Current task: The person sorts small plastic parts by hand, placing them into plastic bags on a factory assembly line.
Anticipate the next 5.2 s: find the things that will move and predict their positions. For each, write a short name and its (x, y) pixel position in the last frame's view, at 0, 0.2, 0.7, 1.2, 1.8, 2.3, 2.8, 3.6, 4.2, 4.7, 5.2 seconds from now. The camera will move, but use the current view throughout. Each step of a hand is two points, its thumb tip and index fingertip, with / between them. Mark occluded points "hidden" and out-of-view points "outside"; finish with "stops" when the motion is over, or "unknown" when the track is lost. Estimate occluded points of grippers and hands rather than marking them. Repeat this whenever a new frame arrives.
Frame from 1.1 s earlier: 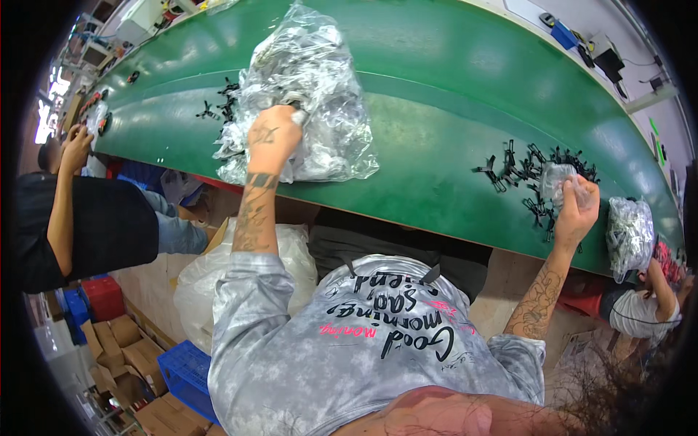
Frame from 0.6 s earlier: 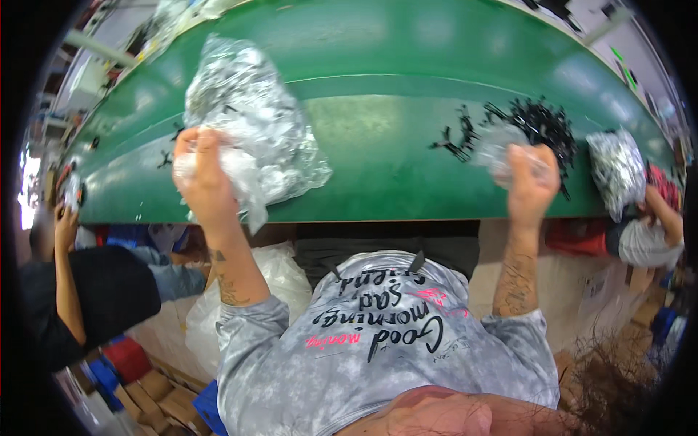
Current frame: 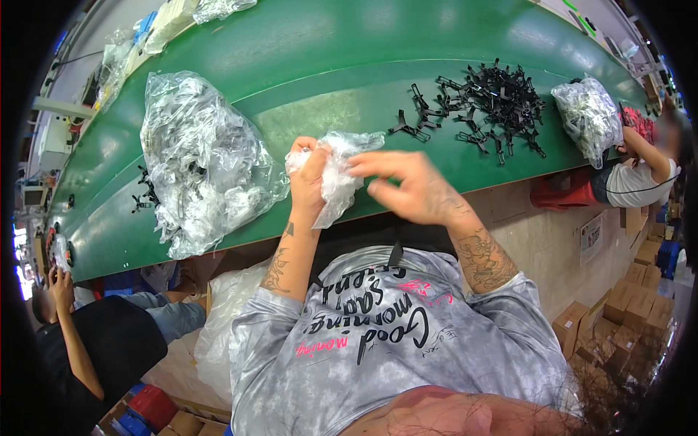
crumpled wad of clear plastic bags: (325, 180) (331, 192) (333, 178) (339, 179) (409, 170) (398, 164) (410, 170) (360, 133) (335, 160) (353, 170) (494, 131)
small clear plastic bag: (354, 150) (372, 167) (401, 105) (442, 70) (422, 113) (437, 104) (430, 126) hidden hidden hidden hidden
large clear bag full of packaged parts: (589, 118) (589, 118) (589, 118) (589, 118) (589, 118) (589, 118) (589, 118) (580, 114) (587, 116) (575, 111) (563, 105)
left hand: (320, 146)/(314, 148) (342, 173)/(327, 166) (336, 162)/(329, 145) (341, 164)/(333, 151) (431, 127)/(434, 129) (407, 128)/(409, 136) (430, 142)/(417, 101) (356, 109)/(353, 100) (332, 137)/(326, 132) (352, 153)/(341, 143) (505, 120)/(495, 86)
right hand: (375, 188)/(357, 168) (393, 135)/(386, 138) (430, 105)/(442, 119) (464, 89)/(459, 82) (450, 92)/(448, 94) (460, 95)/(466, 121) (439, 115)/(435, 126) (585, 99)/(606, 103) (598, 109)/(612, 104) (592, 127)/(598, 95) (582, 123)/(586, 88)

